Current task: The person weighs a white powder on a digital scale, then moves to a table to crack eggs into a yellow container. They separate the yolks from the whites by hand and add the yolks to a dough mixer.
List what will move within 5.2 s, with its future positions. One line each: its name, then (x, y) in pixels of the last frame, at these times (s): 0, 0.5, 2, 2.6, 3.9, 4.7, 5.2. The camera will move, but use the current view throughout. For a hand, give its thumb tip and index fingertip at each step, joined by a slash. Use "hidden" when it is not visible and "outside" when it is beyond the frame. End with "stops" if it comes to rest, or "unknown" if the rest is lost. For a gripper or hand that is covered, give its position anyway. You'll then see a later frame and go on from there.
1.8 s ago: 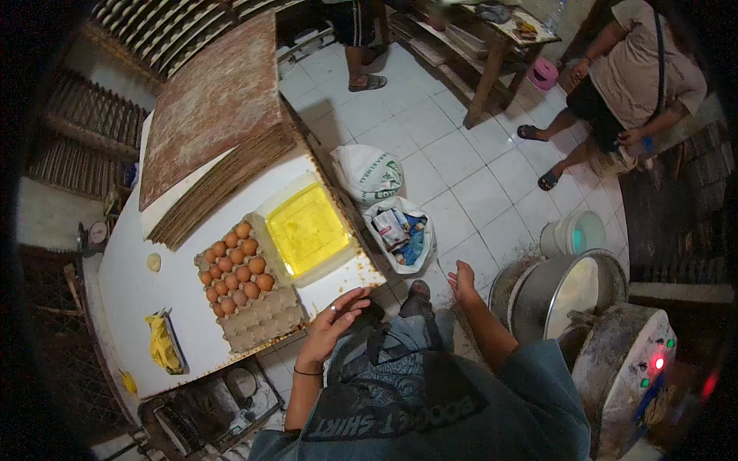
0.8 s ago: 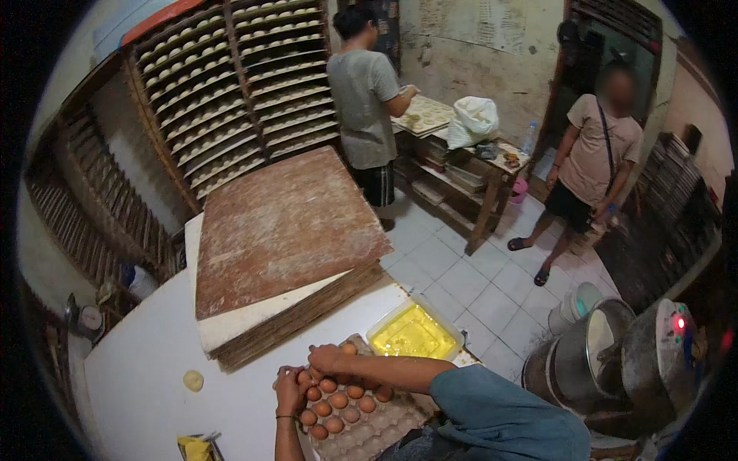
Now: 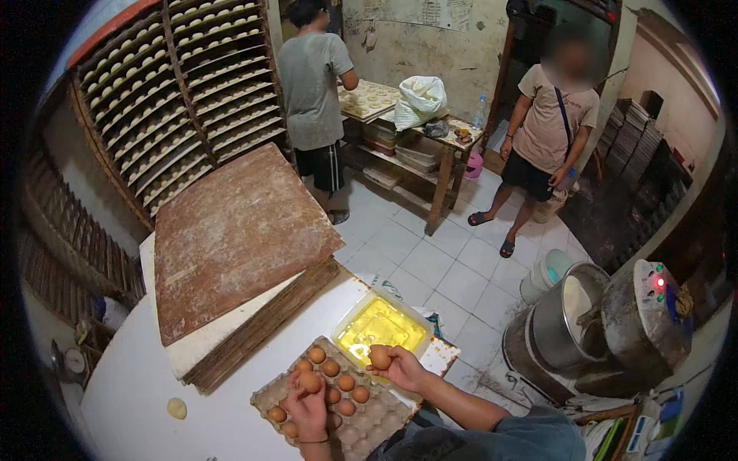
brown egg: (309, 381) (356, 359) (356, 355) (359, 357) (373, 353) stops
brown egg: (381, 357) (376, 340) (396, 330) (386, 336) (400, 337) (400, 339) (380, 351)
left hand: (299, 386)/(296, 375) (345, 349)/(349, 346) (341, 345)/(350, 340) (343, 346)/(352, 343) (360, 341)/(368, 339) (354, 345)/(362, 340) (352, 346)/(362, 340)
right hand: (386, 350)/(372, 348) (371, 345)/(375, 327) (399, 325)/(389, 316) (383, 335)/(381, 322) (396, 337)/(396, 324) (390, 343)/(395, 326) (375, 360)/(379, 338)

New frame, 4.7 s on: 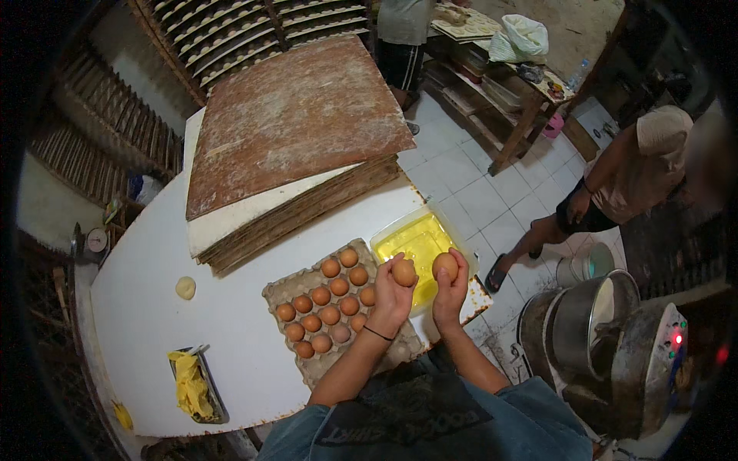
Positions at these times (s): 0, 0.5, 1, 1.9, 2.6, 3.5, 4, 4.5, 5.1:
brown egg: (404, 272) (403, 270) (408, 280) (319, 289) (311, 276) stops
brown egg: (445, 267) (420, 273) (426, 279) (356, 289) (394, 291) (419, 272) (419, 267) stops
left hand: (394, 258)/(403, 255) (391, 258)/(403, 255) (395, 265)/(406, 261) (316, 286)/(335, 280) (387, 299)/(390, 277) (420, 278)/(418, 259) (415, 270)/(416, 257) (414, 265)/(418, 256) (415, 262)/(420, 254)
right hand: (434, 268)/(444, 251) (411, 281)/(424, 258) (431, 280)/(441, 263) (348, 298)/(352, 283) (397, 304)/(397, 283) (425, 278)/(424, 263) (427, 274)/(422, 258) (428, 267)/(420, 257) (427, 264)/(422, 254)

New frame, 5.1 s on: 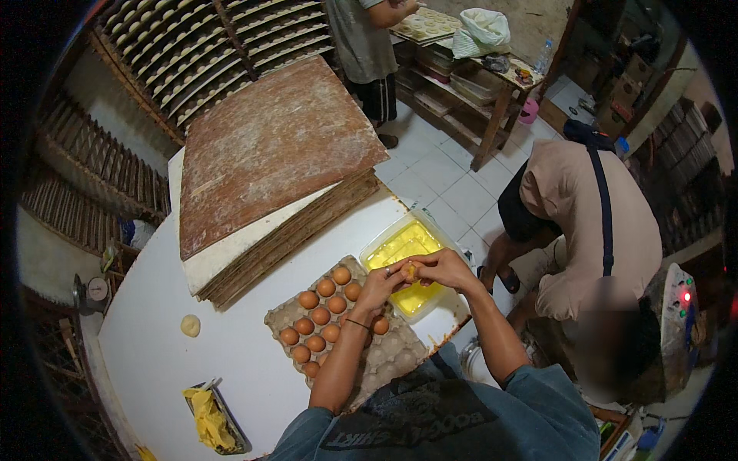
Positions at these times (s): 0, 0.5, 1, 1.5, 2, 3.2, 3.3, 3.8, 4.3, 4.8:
brown egg: (411, 271) (409, 268) (408, 263) (400, 260) (395, 257) (397, 257) (399, 257) (397, 253) (394, 254) (383, 263)
eggshell half: hidden hidden hidden (420, 258) (429, 249) (416, 249) (417, 250) (414, 252) (418, 245) (428, 235)
left hand: (406, 270)/(410, 262) (400, 269)/(405, 259) (397, 267)/(402, 254) (391, 267)/(395, 249) (387, 264)/(389, 245) (387, 264)/(389, 246) (389, 263)/(390, 246) (387, 257)/(389, 243) (383, 260)/(384, 246) (389, 276)/(390, 258)
right hand: (417, 271)/(411, 262) (418, 265)/(413, 256) (421, 259)/(415, 248) (425, 261)/(420, 245) (432, 257)/(428, 238) (421, 260)/(419, 241) (420, 260)/(419, 242) (420, 261)/(419, 242) (426, 253)/(422, 233) (434, 244)/(431, 223)

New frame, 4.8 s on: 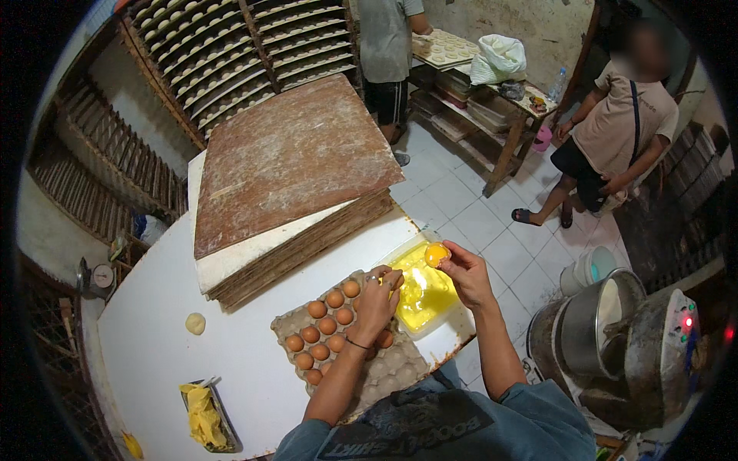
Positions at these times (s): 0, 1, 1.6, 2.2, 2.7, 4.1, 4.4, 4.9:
brown egg: (392, 279) (391, 274) (399, 272) (404, 272) (411, 271) (419, 267) (461, 258) (591, 250)
eggshell half: (437, 255) (440, 255) (434, 261) (428, 263) (425, 262) (436, 244) (483, 240) (620, 254)
left hand: (397, 292)/(399, 275) (396, 286)/(404, 268) (401, 289)/(397, 266) (404, 286)/(406, 266) (410, 288)/(405, 266) (427, 288)/(410, 264) (468, 281)/(453, 253) (593, 265)/(592, 241)
right hand: (442, 263)/(441, 244) (445, 266)/(444, 244) (441, 271)/(439, 248) (436, 272)/(433, 248) (434, 275)/(429, 251) (455, 268)/(434, 263) (497, 262)/(486, 242) (621, 265)/(624, 249)

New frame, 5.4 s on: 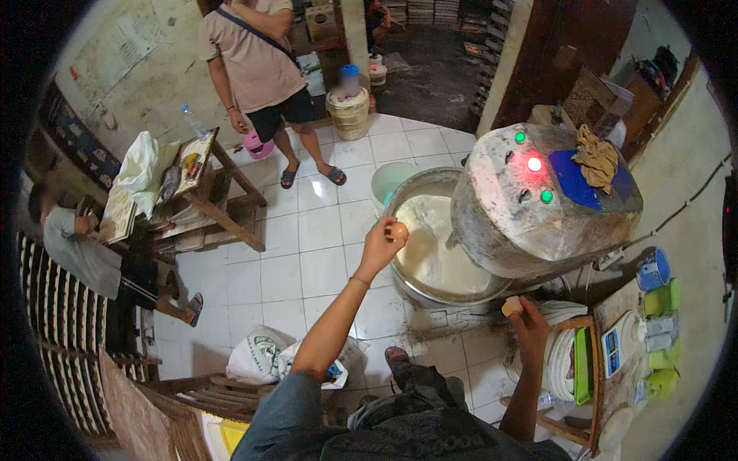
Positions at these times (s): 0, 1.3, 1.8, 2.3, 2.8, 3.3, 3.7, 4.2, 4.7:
brown egg: (397, 232) (308, 375) hidden hidden hidden hidden hidden hidden hidden
brown egg: outside outside outside outside outside outside (226, 454) (230, 446) (228, 451)
eggshell half: (512, 307) (360, 335) hidden hidden hidden hidden hidden hidden hidden
left hand: (407, 238)/(397, 223) (332, 385)/(339, 383) (329, 441)/(329, 431) outside outside outside outside (225, 458)/(231, 454) (219, 458)/(221, 456)
right hand: (514, 314)/(519, 300) (361, 333)/(358, 330) (323, 361)/(326, 356) outside outside outside (224, 457)/(219, 443) (230, 448)/(225, 439) (221, 446)/(221, 442)

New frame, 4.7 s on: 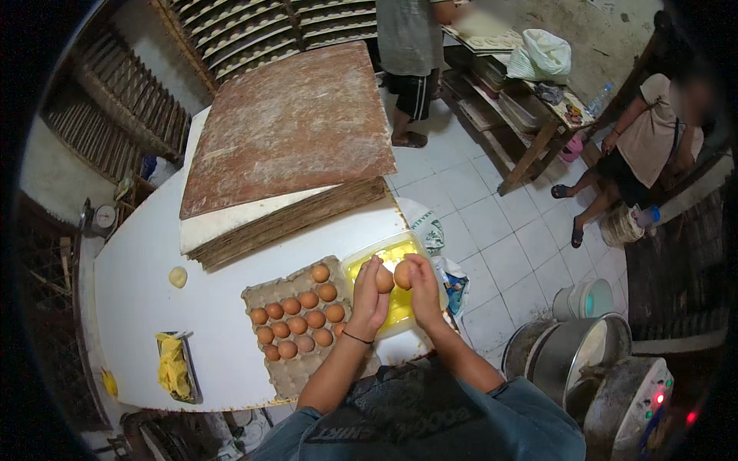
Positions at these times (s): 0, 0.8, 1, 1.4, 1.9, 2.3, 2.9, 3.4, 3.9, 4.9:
brown egg: (383, 279) (384, 285) (380, 286) (380, 286) (368, 288) (303, 278) stops
brown egg: (405, 274) (403, 280) (408, 280) (412, 278) (422, 276) (405, 273) (402, 274) (398, 274) (400, 274) (398, 266)
left hand: (375, 259)/(380, 261) (377, 267)/(381, 268) (374, 268)/(377, 268) (374, 269)/(376, 269) (366, 283)/(366, 275) (312, 282)/(302, 272) (400, 283)/(398, 261) (400, 282)/(395, 261) (398, 280)/(397, 262) (397, 270)/(393, 255)
right hand: (414, 266)/(407, 258) (413, 268)/(401, 267) (420, 265)/(407, 264) (423, 265)/(411, 263) (424, 271)/(420, 265) (409, 277)/(405, 263) (405, 283)/(404, 262) (402, 283)/(400, 262) (402, 283)/(400, 263) (408, 276)/(405, 257)

